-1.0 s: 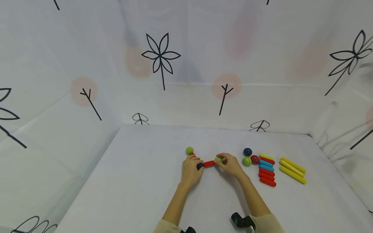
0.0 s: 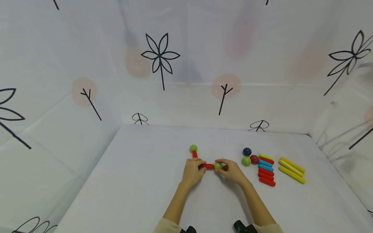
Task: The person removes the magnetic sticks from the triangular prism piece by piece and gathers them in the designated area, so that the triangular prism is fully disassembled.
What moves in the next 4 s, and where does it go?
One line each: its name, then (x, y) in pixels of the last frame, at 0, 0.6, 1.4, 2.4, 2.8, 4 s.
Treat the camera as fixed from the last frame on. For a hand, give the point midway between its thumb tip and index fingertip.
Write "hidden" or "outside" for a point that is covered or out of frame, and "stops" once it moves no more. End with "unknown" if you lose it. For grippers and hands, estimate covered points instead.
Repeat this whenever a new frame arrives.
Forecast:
green magnetic ball: (218, 166) (217, 168) (217, 168) (242, 170) (247, 171) (245, 167)
right hand: (221, 167) (220, 168) (220, 168) (245, 170) (252, 170) (245, 166)

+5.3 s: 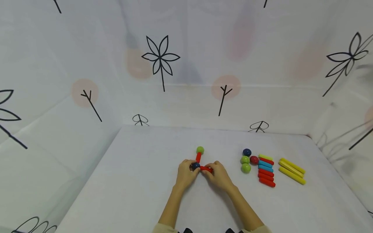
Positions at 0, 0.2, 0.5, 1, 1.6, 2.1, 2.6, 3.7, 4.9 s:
short red magnetic stick: (206, 169) (206, 169) (206, 168) (218, 165) (262, 179) (265, 186) stops
green magnetic ball: (200, 150) (200, 150) (200, 150) (199, 150) (199, 150) (199, 151) (199, 151) (211, 157) (213, 166)
short red magnetic stick: (198, 157) (199, 157) (199, 157) (197, 157) (197, 158) (197, 158) (197, 158) (204, 162) (203, 166)
right hand: (210, 171) (210, 170) (210, 170) (222, 167) (265, 180) (270, 187) (273, 187) (220, 158) (218, 167)

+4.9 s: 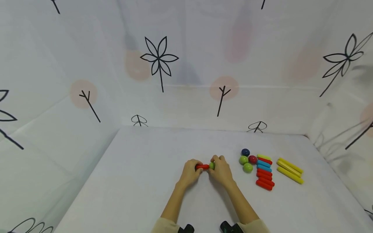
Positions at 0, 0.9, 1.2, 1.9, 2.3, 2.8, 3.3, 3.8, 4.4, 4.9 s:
green magnetic ball: (212, 166) (233, 164) (236, 161) stops
short red magnetic stick: (202, 166) (201, 167) (201, 167) (201, 167) (203, 168) (206, 169) (212, 166) (231, 170) (264, 185) (265, 191)
right hand: (216, 167) (237, 163) (241, 161) (213, 169) (210, 169) (211, 170) (216, 168) (235, 171) (269, 186) (271, 193)

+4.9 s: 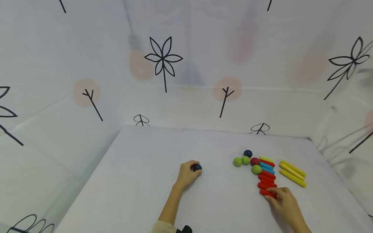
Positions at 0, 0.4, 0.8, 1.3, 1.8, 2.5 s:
dark blue magnetic ball: (197, 168) (197, 168) (198, 168) (199, 168) (208, 168) (232, 151)
right hand: (273, 195) (265, 187) (231, 174) (207, 172) (213, 170) (237, 152)

